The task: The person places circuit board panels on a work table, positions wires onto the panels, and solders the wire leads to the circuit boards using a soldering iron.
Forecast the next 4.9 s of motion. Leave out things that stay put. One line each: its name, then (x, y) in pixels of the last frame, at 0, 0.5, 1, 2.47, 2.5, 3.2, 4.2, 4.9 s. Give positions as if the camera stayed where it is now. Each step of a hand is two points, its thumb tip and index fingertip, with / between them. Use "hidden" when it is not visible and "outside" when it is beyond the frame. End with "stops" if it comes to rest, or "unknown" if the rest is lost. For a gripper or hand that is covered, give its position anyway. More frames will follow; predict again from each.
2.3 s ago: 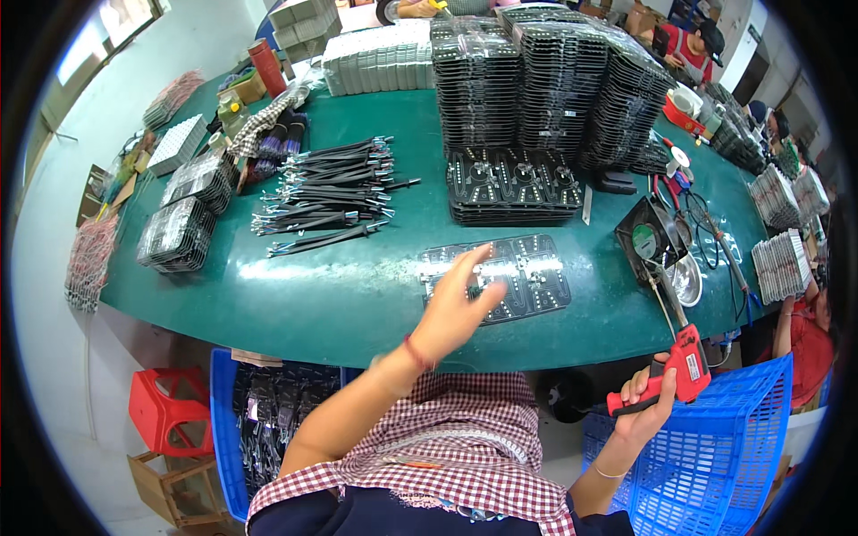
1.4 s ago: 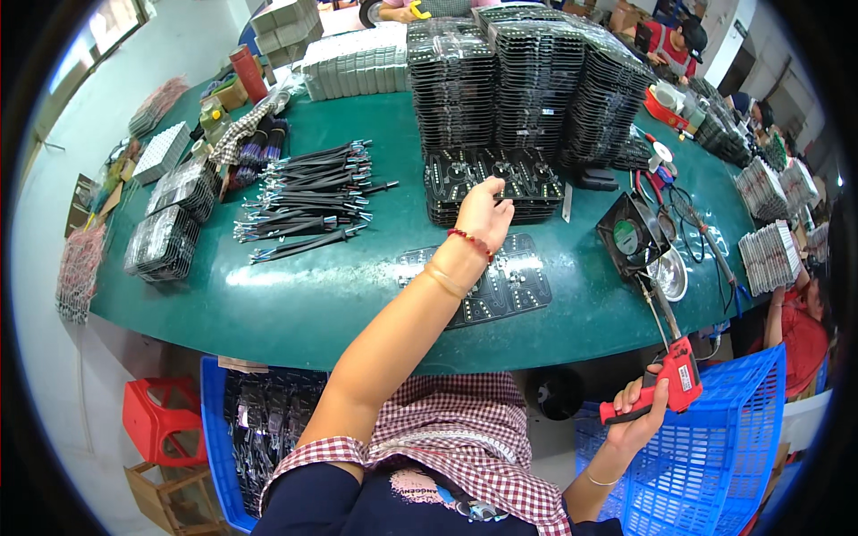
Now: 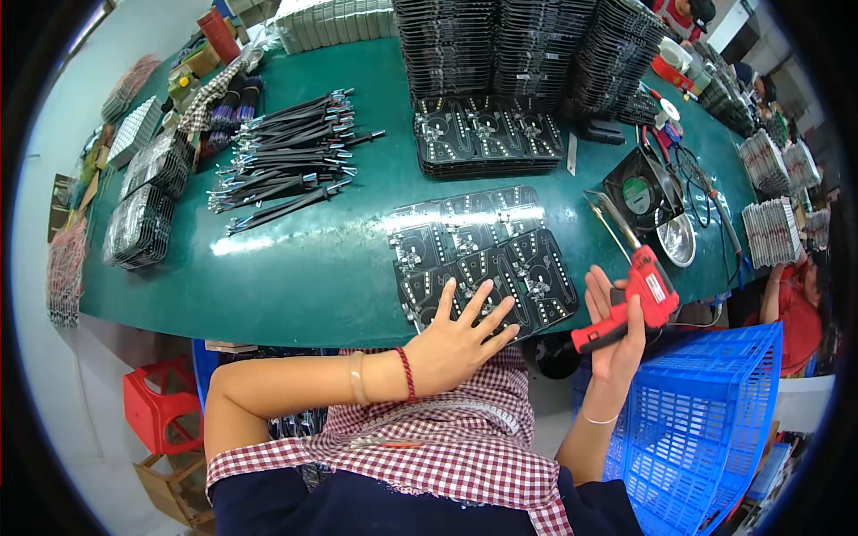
red soldering gun: (649, 287) (628, 268) (649, 282) (510, 298) (511, 300) (515, 302) stops
black sleeved wire: hidden hidden (291, 218) (310, 242) stops
black sleeved wire: hidden hidden (288, 211) (314, 228) stops
left hand: (476, 371)/(513, 326) (466, 369)/(507, 316) (327, 209)/(328, 200) (372, 265)/(392, 246) stops
right hand: (637, 297)/(619, 282) (620, 277)/(600, 267) (646, 296)/(622, 277) (497, 326)/(497, 322) (497, 329)/(497, 325) (499, 332)/(502, 318) (499, 333)/(501, 325) (501, 335)/(505, 331)

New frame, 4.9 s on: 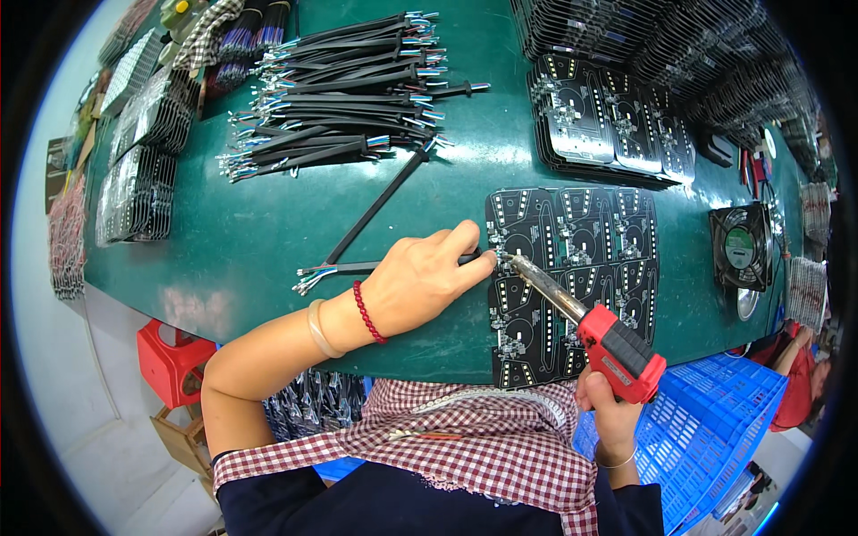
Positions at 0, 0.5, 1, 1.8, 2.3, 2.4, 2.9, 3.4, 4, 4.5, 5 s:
red soldering gun: (609, 343) (629, 330) (624, 328) (676, 330) (699, 337) (702, 338) (693, 332) (707, 329) (685, 329) (674, 331) (660, 332)
black sleeved wire: (386, 265) (386, 266) (385, 266) (416, 269) stops
black sleeved wire: (377, 206) (377, 206) (377, 206) (379, 200) (381, 196) (379, 198) (446, 208) (450, 228) (455, 251) (448, 260) (448, 257)
left hand: (464, 269)/(491, 258) (471, 273)/(486, 258) (468, 273)/(483, 259) (433, 211)/(436, 187) (423, 183)/(424, 153) (422, 184)/(430, 157) (522, 241)/(558, 235) (106, 105)/(100, 81) (523, 260)/(560, 246) (527, 249)/(564, 237) (520, 264)/(557, 248)
right hand: (590, 374)/(590, 363) (614, 359)/(605, 345) (607, 358)/(604, 363) (662, 355)/(643, 339) (688, 356)/(669, 338) (691, 358)/(673, 340) (682, 350)/(664, 336) (698, 347)/(679, 331) (676, 348)/(657, 334) (659, 350)/(646, 336) (649, 352)/(636, 340)

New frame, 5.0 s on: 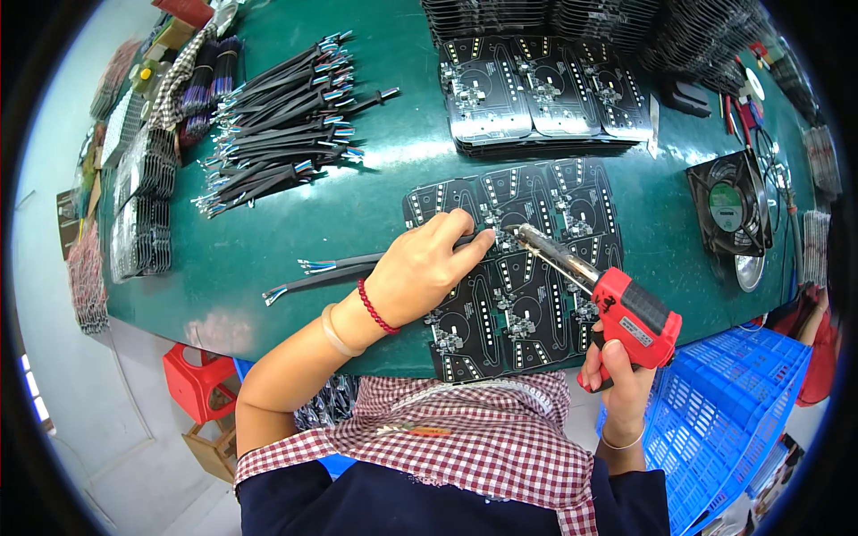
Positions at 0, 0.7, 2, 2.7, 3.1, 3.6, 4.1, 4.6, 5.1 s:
red soldering gun: (627, 315) (611, 319) (615, 321) (618, 321) (617, 320) (633, 320) (628, 311) (632, 308) (636, 302)
right hand: (611, 339)/(602, 326) (580, 355)/(590, 333) (595, 347)/(594, 337) (598, 348)/(596, 336) (595, 348)/(594, 335) (609, 345)/(609, 329) (610, 341)/(609, 329) (611, 339)/(611, 352) (618, 330)/(610, 321)

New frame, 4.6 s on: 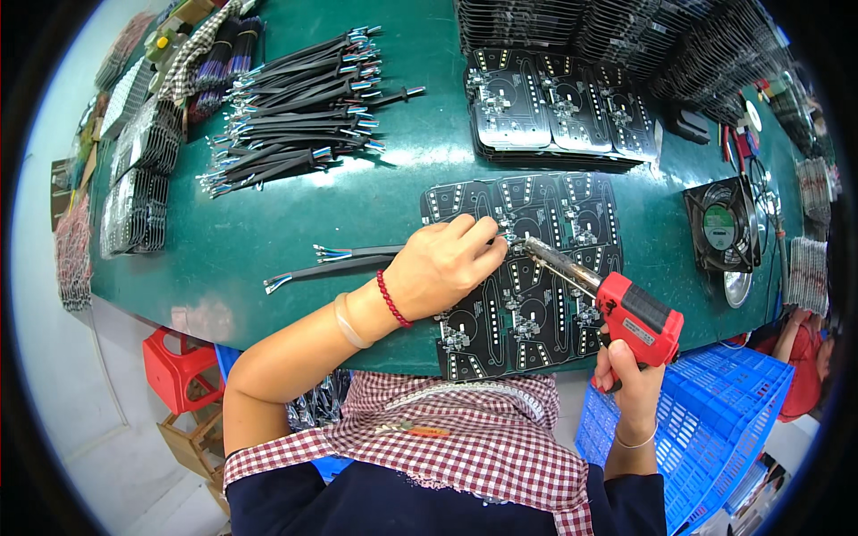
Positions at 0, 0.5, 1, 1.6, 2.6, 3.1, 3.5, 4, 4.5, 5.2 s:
red soldering gun: (631, 315) (636, 310) (635, 306) (693, 230) (673, 331) (683, 325) (666, 333) (630, 333) (621, 338) (624, 339)
black circuit board panel: (524, 216) (524, 216) (524, 216) (524, 216) (487, 234) (494, 214) stops
black circuit board panel: (531, 312) (531, 312) (531, 312) (531, 312) (503, 340) (497, 315) stops
black sleeved wire: (397, 251) (398, 250) (397, 252) (396, 246) (376, 240) stops
black sleeved wire: hidden hidden hidden hidden (426, 292) (433, 242) (426, 231) (429, 234) stops
left hand: (482, 260)/(500, 242) (482, 261)/(502, 241) (481, 264)/(501, 240) (478, 257)/(499, 239) (499, 361)/(539, 306) (510, 274)/(536, 238) (501, 245)/(528, 234) (498, 250)/(534, 237) (505, 251)/(533, 237) (506, 251)/(533, 239)
right hand: (611, 344)/(610, 356) (619, 335)/(610, 328) (620, 333)/(611, 323) (692, 253)/(664, 238) (662, 356)/(641, 332) (671, 346)/(650, 322) (645, 358)/(636, 336) (608, 360)/(602, 343) (597, 361)/(598, 347) (598, 363)/(596, 351)

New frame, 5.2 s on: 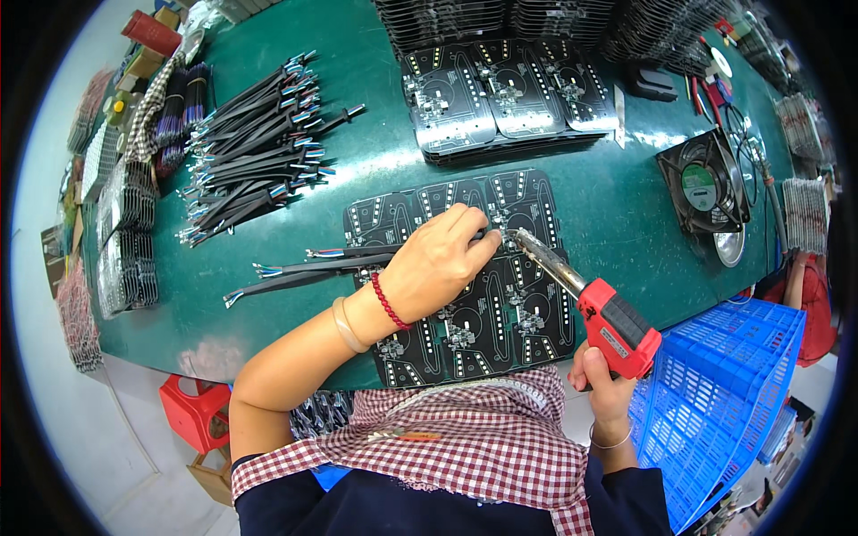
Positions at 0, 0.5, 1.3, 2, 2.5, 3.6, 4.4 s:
red soldering gun: (611, 322) (616, 321) (619, 323) (609, 322) (616, 323) (613, 327) (636, 334)
right hand: (586, 350)/(584, 337) (592, 348)/(591, 330) (593, 348)/(591, 332) (589, 349)/(581, 353) (593, 351)/(592, 330) (590, 358)/(589, 341) (603, 361)/(603, 339)

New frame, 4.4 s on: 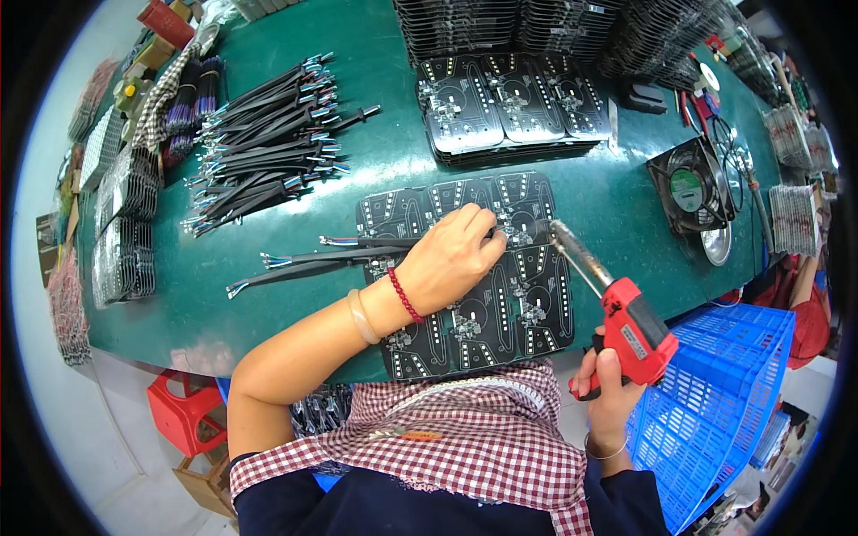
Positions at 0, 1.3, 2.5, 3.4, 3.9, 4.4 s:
red soldering gun: (631, 324) (598, 323) (640, 330) (704, 348) (791, 335) (716, 357)
left hand: (482, 252)/(501, 237) (488, 248)/(500, 235) (314, 165)/(311, 150) (334, 275)/(353, 264) (85, 199)/(70, 188) (363, 333)/(385, 323)
right hand: (602, 350)/(601, 331) (572, 347)/(571, 334) (613, 349)/(612, 327) (683, 357)/(674, 331) (786, 348)/(781, 317) unknown

